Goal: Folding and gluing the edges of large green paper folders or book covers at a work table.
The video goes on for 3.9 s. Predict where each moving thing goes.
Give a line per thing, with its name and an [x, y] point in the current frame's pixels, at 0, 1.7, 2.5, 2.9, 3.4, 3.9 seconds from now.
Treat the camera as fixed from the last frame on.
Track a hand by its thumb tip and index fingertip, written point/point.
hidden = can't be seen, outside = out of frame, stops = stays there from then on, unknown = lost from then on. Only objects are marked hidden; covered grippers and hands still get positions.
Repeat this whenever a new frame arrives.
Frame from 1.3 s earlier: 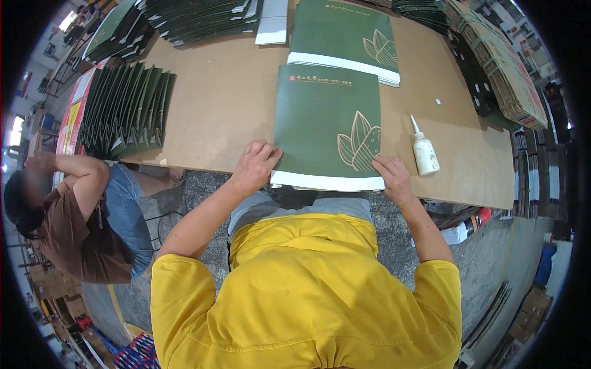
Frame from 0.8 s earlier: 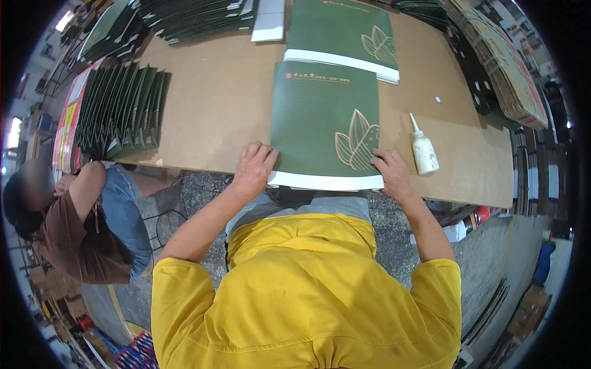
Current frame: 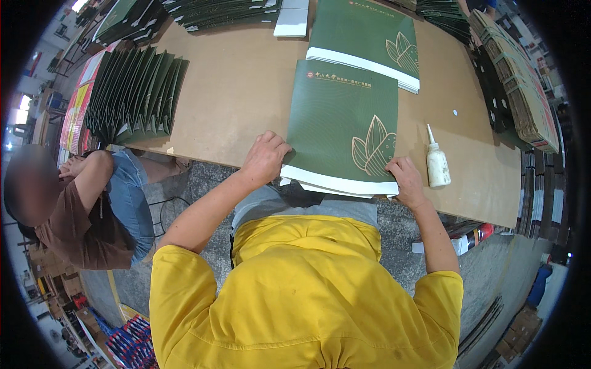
green paper bag with gold lotus print and white flap: [343, 126] [344, 117] [346, 115] [345, 116] [343, 125] [345, 127]
left hand: [279, 156]/[287, 149] [274, 147]/[276, 139] [282, 143]/[282, 141] [283, 143]/[284, 141] [294, 143]/[291, 136] [291, 141]/[287, 133]
right hand: [388, 178]/[388, 168] [397, 155]/[390, 155] [300, 153]/[300, 150] [307, 155]/[301, 144] [302, 175]/[298, 168] [393, 168]/[388, 166]

